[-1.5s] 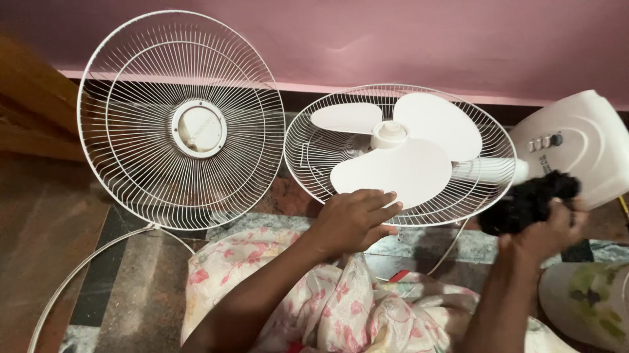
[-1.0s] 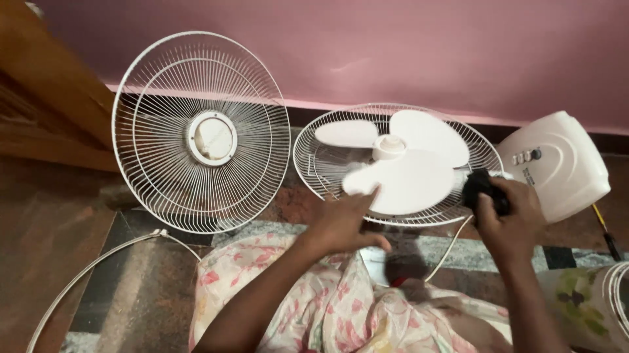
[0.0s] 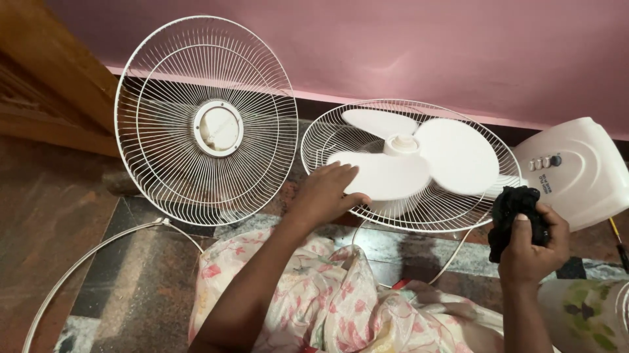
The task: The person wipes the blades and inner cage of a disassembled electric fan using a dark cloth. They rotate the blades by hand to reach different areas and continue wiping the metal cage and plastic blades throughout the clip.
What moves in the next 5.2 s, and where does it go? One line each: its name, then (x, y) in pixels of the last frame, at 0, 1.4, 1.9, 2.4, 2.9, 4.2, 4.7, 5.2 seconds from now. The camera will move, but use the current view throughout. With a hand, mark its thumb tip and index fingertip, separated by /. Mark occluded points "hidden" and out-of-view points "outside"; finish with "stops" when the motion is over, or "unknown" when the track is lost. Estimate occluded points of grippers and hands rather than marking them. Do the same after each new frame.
dark cloth: (514, 216) (510, 214) (531, 215) (382, 210) (375, 198) hidden hidden hidden
white three-blade fan propeller: (401, 148) (400, 148) (401, 146) (406, 163) stops
white fan body with rear cage: (462, 199) (462, 199) (448, 211) (440, 204) (434, 212) (484, 260) (523, 226) (531, 227)
left hand: (372, 200)/(358, 164) (357, 192)/(352, 171) (330, 161)/(320, 143) (311, 158)/(313, 153) (312, 165)/(323, 161) (314, 185)/(326, 184) (305, 177)/(316, 187) (310, 175)/(309, 173)
right hand: (522, 220)/(534, 210) (519, 216)/(527, 206) (538, 221)/(549, 214) (389, 218)/(376, 201) (382, 216)/(368, 199) (391, 221)/(382, 195) (394, 237)/(388, 208) (400, 242)/(392, 219)

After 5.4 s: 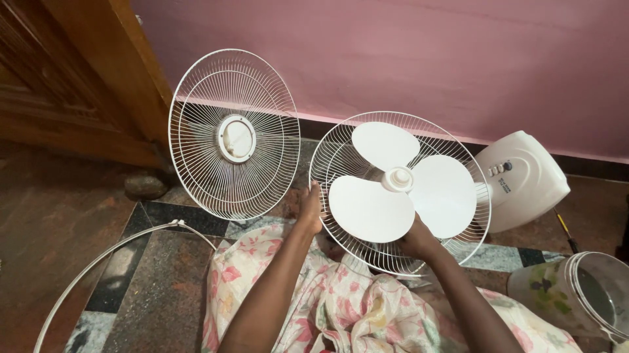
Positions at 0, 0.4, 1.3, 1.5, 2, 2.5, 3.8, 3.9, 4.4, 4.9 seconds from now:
dark cloth: hidden hidden (384, 220) (436, 208) (419, 203) (436, 191) (390, 212) (397, 204) (400, 196) (391, 202)
white three-blade fan propeller: (398, 180) (398, 180) (392, 180) (392, 180) (394, 183) (392, 185) (393, 208) (393, 211) (385, 219) (376, 222)
white fan body with rear cage: (482, 194) (476, 189) (469, 182) (457, 184) (465, 183) (463, 182) (438, 180) (440, 183) (445, 191) (447, 185)
left hand: (314, 181)/(310, 187) (312, 185)/(310, 189) (308, 184)/(306, 188) (307, 185)/(305, 187) (308, 186)/(307, 191) (305, 183)/(308, 183) (312, 174)/(315, 186) (314, 175)/(316, 187) (310, 171)/(309, 177) (333, 172)/(326, 154)
right hand: (393, 235)/(386, 216) (394, 243)/(384, 221) (398, 240)/(382, 222) (440, 221)/(430, 208) (421, 223)/(416, 206) (436, 206)/(435, 188) (401, 229)/(390, 210) (406, 217)/(400, 197) (396, 211)/(393, 196) (389, 218)/(385, 202)

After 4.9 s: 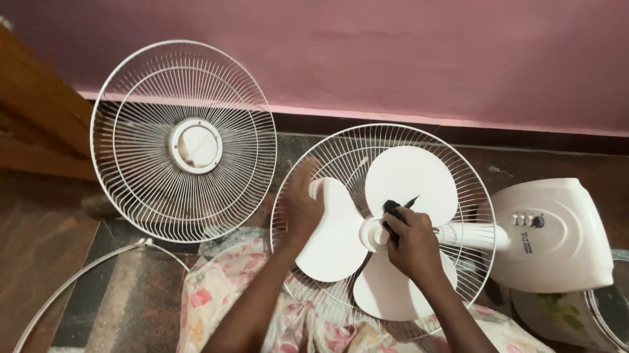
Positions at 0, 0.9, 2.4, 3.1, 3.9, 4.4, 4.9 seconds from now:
dark cloth: (394, 215) (430, 159) (359, 188) (337, 175) (409, 193) (426, 146) (409, 177)
white three-blade fan propeller: (376, 233) (383, 234) (390, 228) (384, 229) stops
left hand: (322, 182)/(312, 160) (373, 209)/(365, 208) (320, 177)/(324, 162) (331, 177)/(342, 167) (323, 194)/(319, 176) (326, 192)/(320, 181) (326, 191)/(320, 174)
right hand: (392, 235)/(387, 215) (423, 171)/(428, 151) (357, 209)/(357, 178) (332, 199)/(330, 171) (408, 209)/(412, 187) (432, 157)/(437, 138) (413, 189)/(416, 174)

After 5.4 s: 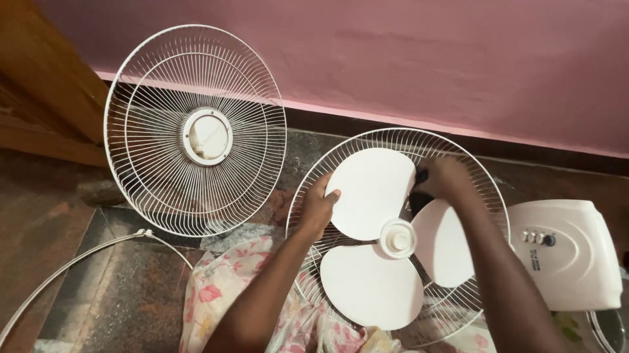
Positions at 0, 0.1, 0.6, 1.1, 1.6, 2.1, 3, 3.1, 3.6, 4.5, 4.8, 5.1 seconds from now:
dark cloth: (421, 182) (413, 192) (444, 165) (417, 204) (453, 134) (388, 154) (485, 172) (492, 193) (381, 188) (359, 169) (436, 162) (415, 197)
left hand: (339, 192)/(333, 171) (338, 193)/(333, 174) (340, 192)/(334, 173) (343, 189)/(337, 172) (340, 184)/(336, 170) (336, 183)/(339, 171) (341, 188)/(331, 168) (352, 195)/(352, 178) (344, 186)/(350, 175) (348, 195)/(345, 182) (340, 207)/(334, 187) (343, 202)/(333, 188)
right hand: (416, 193)/(419, 175) (415, 202)/(420, 181) (456, 154)/(462, 146) (411, 215)/(425, 201) (462, 130)/(480, 122) (386, 173)/(391, 150) (477, 180)/(497, 164) (485, 198)/(507, 185) (381, 214)/(388, 186) (367, 191)/(366, 167) (440, 178)/(444, 167) (413, 213)/(424, 200)

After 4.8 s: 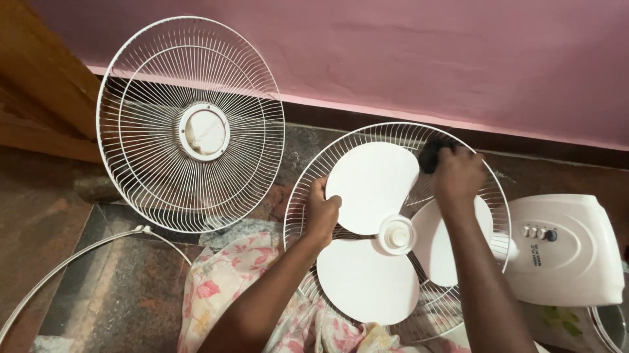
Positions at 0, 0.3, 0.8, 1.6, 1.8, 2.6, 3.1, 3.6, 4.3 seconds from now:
dark cloth: (435, 154) (414, 190) (446, 166) (465, 168) (457, 169) (432, 185) (512, 172) (500, 247) (461, 240)
left hand: (339, 202)/(332, 181) (342, 196)/(331, 182) (343, 191)/(338, 176) (342, 189)/(338, 174) (342, 189)/(337, 173) (342, 190)/(337, 172) (339, 196)/(331, 178) (324, 235)/(285, 211) (402, 233)/(384, 194)
right hand: (440, 170)/(444, 159) (413, 206)/(424, 193) (464, 168)/(467, 168) (489, 170)/(495, 169) (477, 177)/(483, 174) (439, 197)/(451, 190) (533, 183)/(548, 175) (517, 252)/(531, 246) (461, 244)/(472, 235)

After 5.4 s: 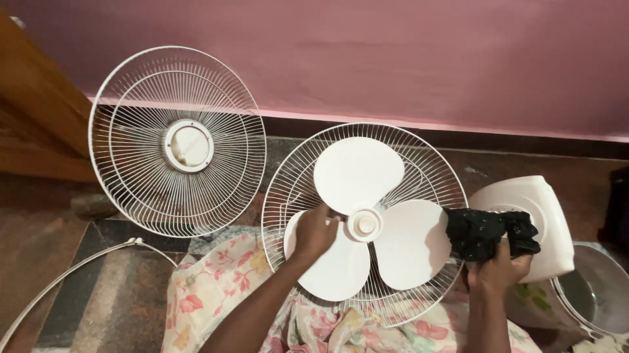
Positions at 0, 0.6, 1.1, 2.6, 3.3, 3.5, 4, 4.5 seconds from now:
dark cloth: (488, 233) (454, 160) (403, 175) (436, 159) (458, 172) (433, 176) (447, 175) (395, 185)
left hand: (336, 221)/(331, 216) (336, 202)/(333, 193) (333, 194)/(329, 182) (332, 195)/(327, 180) (332, 194)/(327, 178) (333, 194)/(329, 179) (330, 191)/(321, 174) (382, 248)/(389, 216)
right hand: (501, 232)/(518, 227) (463, 171)/(479, 149) (398, 199)/(410, 187) (438, 156)/(449, 156) (453, 169)/(475, 169) (431, 187)/(439, 186) (454, 172)/(466, 169) (397, 201)/(405, 188)

